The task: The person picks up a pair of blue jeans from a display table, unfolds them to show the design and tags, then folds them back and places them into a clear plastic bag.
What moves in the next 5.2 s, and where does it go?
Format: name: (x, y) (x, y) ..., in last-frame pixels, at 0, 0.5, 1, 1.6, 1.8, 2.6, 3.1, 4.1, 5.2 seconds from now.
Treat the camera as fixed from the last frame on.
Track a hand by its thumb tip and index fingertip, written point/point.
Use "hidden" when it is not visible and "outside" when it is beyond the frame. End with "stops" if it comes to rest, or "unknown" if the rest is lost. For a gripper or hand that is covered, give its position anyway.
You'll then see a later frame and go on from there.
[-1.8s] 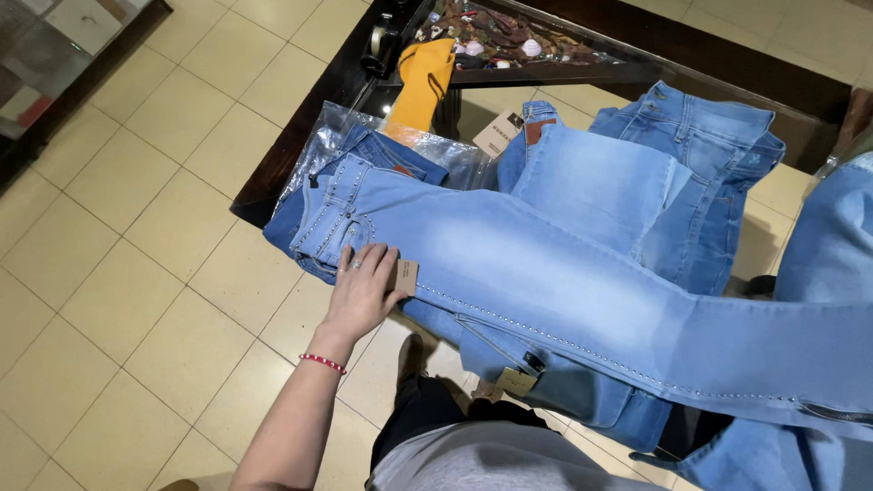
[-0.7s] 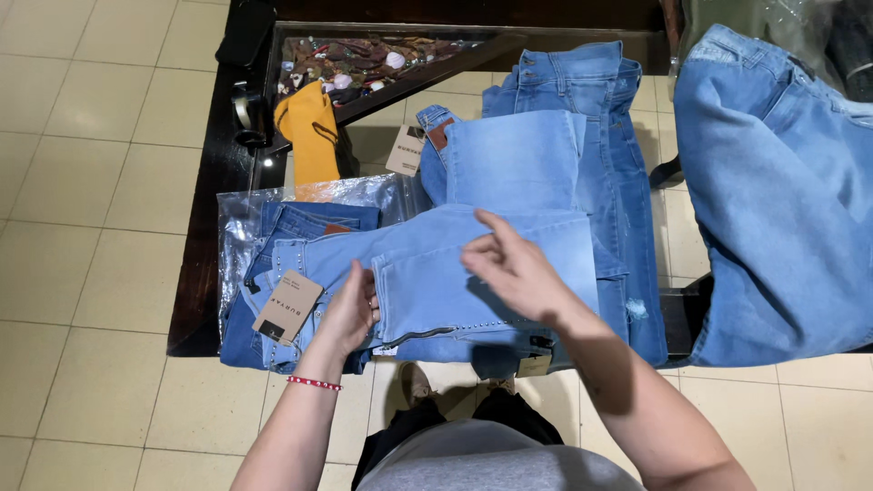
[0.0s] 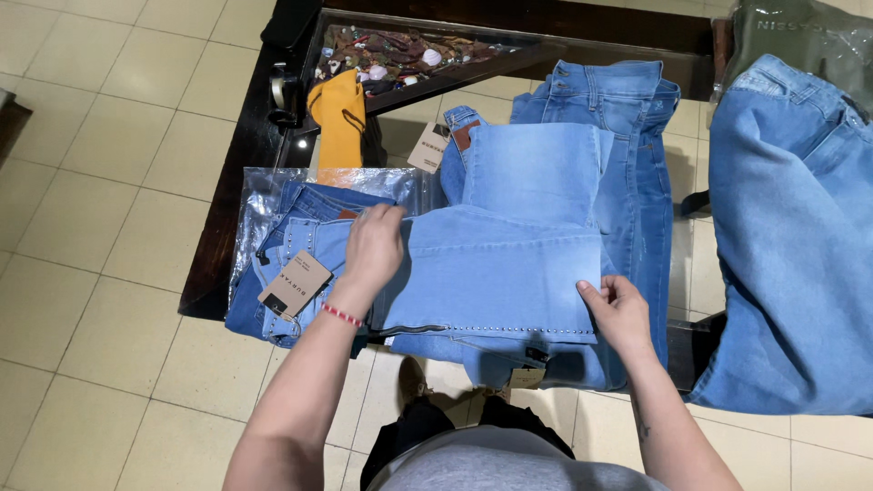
light blue studded jeans: (450, 280) (469, 275) (463, 280) (376, 268) (368, 280) (365, 284) (360, 272) (510, 251) (495, 249)
left hand: (400, 232)/(407, 222) (426, 213)/(417, 221) (505, 294)/(485, 257) (440, 337)/(442, 349) (419, 327)/(418, 346) (377, 322)/(376, 345) (371, 300)/(361, 305) (520, 259)/(511, 222) (426, 247)/(415, 233)
right hand: (584, 294)/(597, 298) (606, 284)/(608, 294) (596, 282)/(601, 281) (323, 275)/(331, 270) (316, 285)/(325, 268) (348, 260)/(359, 235) (380, 244)/(389, 226) (540, 241)/(542, 220) (544, 263)/(555, 265)

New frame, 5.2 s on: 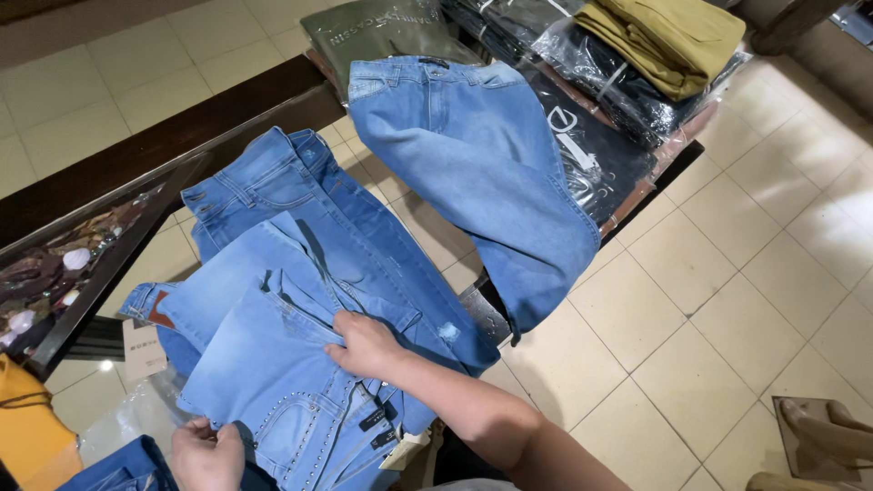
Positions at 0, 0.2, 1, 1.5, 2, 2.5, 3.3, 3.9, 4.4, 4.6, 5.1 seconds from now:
clear printed plastic bag: (136, 430) (136, 430) (136, 430) (136, 430) (164, 484) (162, 474) (203, 279) (396, 243) (362, 302) (356, 315) (321, 307)
folded dark blue jeans with leather patch: (116, 473) (116, 473) (116, 473) (116, 473) outside outside outside outside stops
left hand: (226, 431)/(205, 427) (228, 411)/(187, 385) (325, 406)/(306, 375) (353, 456)/(313, 417) outside outside outside (293, 381)/(268, 360) (280, 351)/(343, 340) (330, 371)/(339, 366) (301, 414)/(307, 413)
right hand: (329, 354)/(342, 343) (333, 356)/(328, 329) (325, 410)/(327, 347) (263, 391)/(260, 333) (177, 444)/(178, 404) (157, 418)/(138, 400) (266, 148)/(278, 174) (456, 179)/(455, 205) (425, 252)/(430, 262) (416, 271)/(423, 245) (369, 191)/(372, 215)

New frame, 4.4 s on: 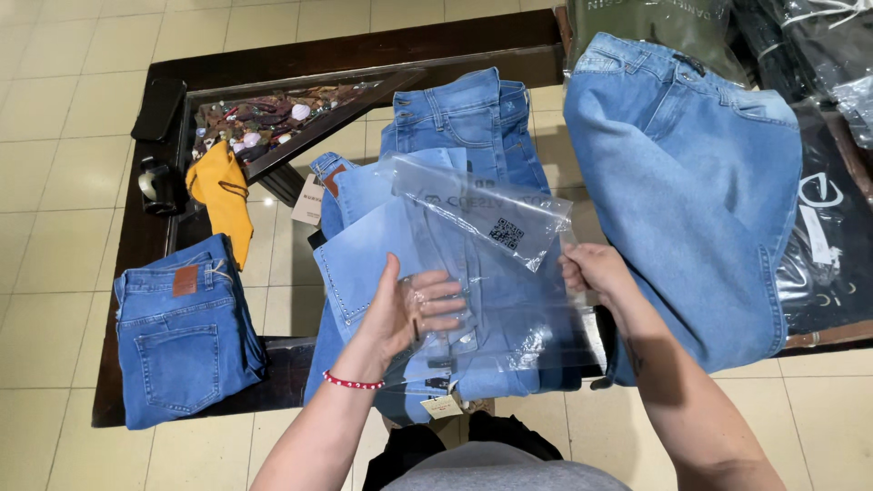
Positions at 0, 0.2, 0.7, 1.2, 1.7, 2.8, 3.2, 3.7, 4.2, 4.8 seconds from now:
light blue studded jeans: (396, 280) (396, 280) (396, 280) (396, 280) (396, 280) (410, 294) (398, 284) (399, 287) (423, 284) (428, 283)
clear printed plastic bag: (484, 266) (473, 274) (452, 249) (365, 261) (306, 266) (247, 275) stops
left hand: (401, 266)/(450, 288) (426, 307)/(434, 307) (386, 325)/(389, 328) (312, 316)/(315, 316) (258, 325)/(262, 326) (397, 238)/(381, 232) (380, 219)/(371, 226) (370, 225)/(357, 240) (401, 217)/(388, 222) (405, 203)/(390, 225)
right hand: (563, 254)/(561, 266) (545, 267)/(565, 246) (547, 168)/(537, 193) (455, 248)/(457, 237) (417, 252)/(415, 240) (490, 320)/(502, 302) (481, 311)/(484, 300) (472, 329)/(477, 324) (509, 337)/(506, 343) (515, 335)/(512, 346)

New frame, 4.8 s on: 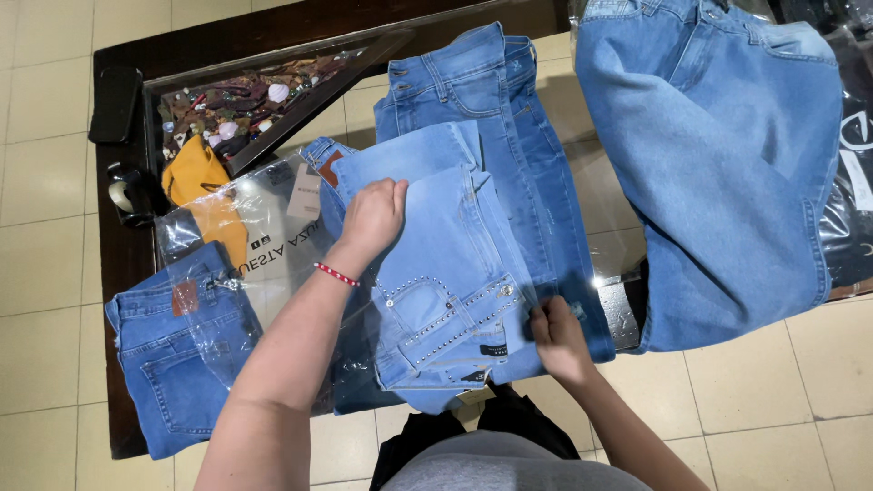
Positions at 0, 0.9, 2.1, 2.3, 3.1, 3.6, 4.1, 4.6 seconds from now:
light blue studded jeans: (447, 270) (452, 249) (464, 246) (467, 248) (510, 242) (682, 301) (736, 336) (649, 322)
clear printed plastic bag: (266, 280) (266, 280) (266, 280) (266, 280) (237, 297) (270, 393) (297, 263) (439, 227)
left hand: (412, 186)/(397, 210) (466, 319)/(450, 281) (539, 377)/(511, 323) (541, 392)/(535, 338) (298, 375)/(301, 360) (324, 395)/(331, 387) (168, 441)/(189, 360) (474, 331)/(475, 322)
right hand: (540, 312)/(537, 322) (492, 300)/(522, 283) (472, 313)/(488, 278) (475, 312)/(483, 289) (502, 304)/(518, 284) (628, 354)/(658, 320) (677, 392)/(715, 351) (629, 402)/(647, 374)

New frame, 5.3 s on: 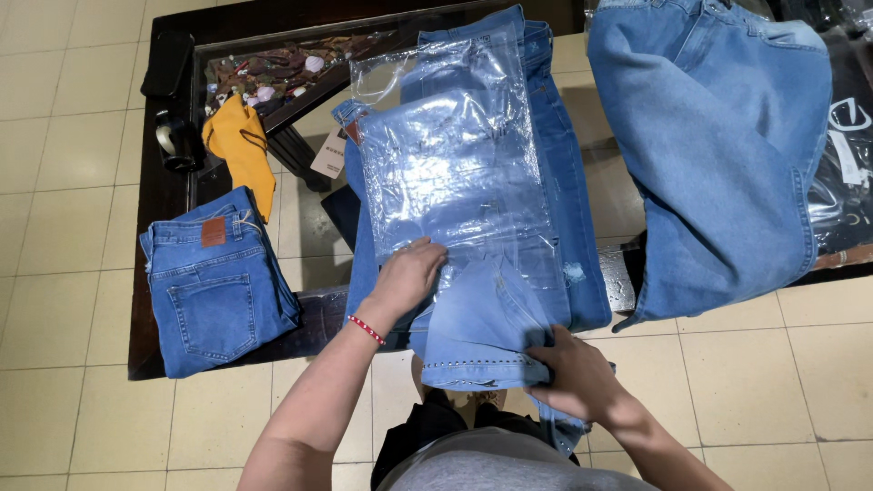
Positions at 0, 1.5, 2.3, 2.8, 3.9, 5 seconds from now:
light blue studded jeans: (491, 327) (546, 213) (456, 227) (476, 224) (413, 237) (424, 251)
clear printed plastic bag: (457, 184) (543, 177) (461, 221) (483, 232) (434, 250) (447, 265)
left hand: (443, 267)/(445, 267) (529, 363)/(518, 305) (568, 328)/(579, 286) (556, 345)/(557, 319) (550, 367)/(555, 339) (424, 216)/(408, 176)
right hand: (532, 395)/(528, 373) (543, 253)/(491, 268) (524, 284)/(493, 265) (491, 269)/(508, 253) (426, 266)/(436, 228) (446, 245)/(454, 232)

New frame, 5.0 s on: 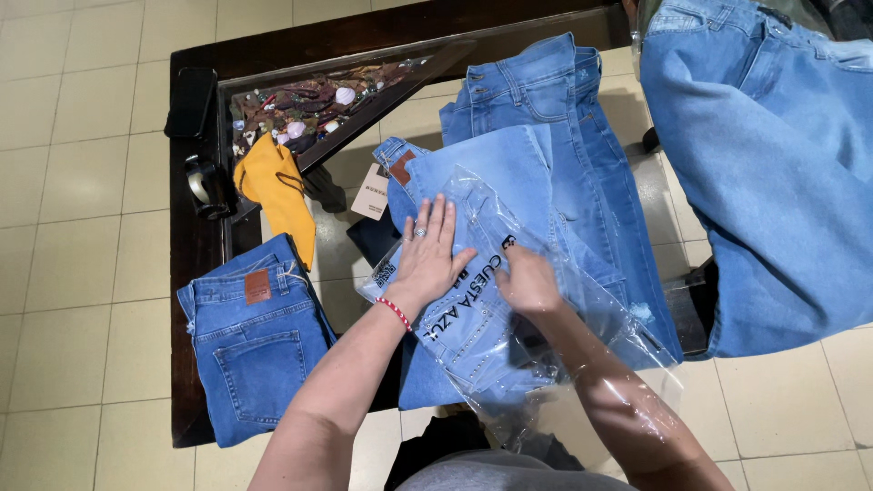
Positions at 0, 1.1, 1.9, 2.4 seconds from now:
light blue studded jeans: (471, 286) (442, 302) (509, 263) (519, 268)
clear printed plastic bag: (505, 307) (474, 321) (271, 327) (301, 329)
left hand: (475, 254)/(454, 212) (349, 279)/(357, 290) (225, 342)/(182, 340) (591, 321)/(540, 267)
right hand: (495, 280)/(500, 265) (493, 316)/(534, 275) (585, 237)/(605, 218) (559, 266)/(569, 262)

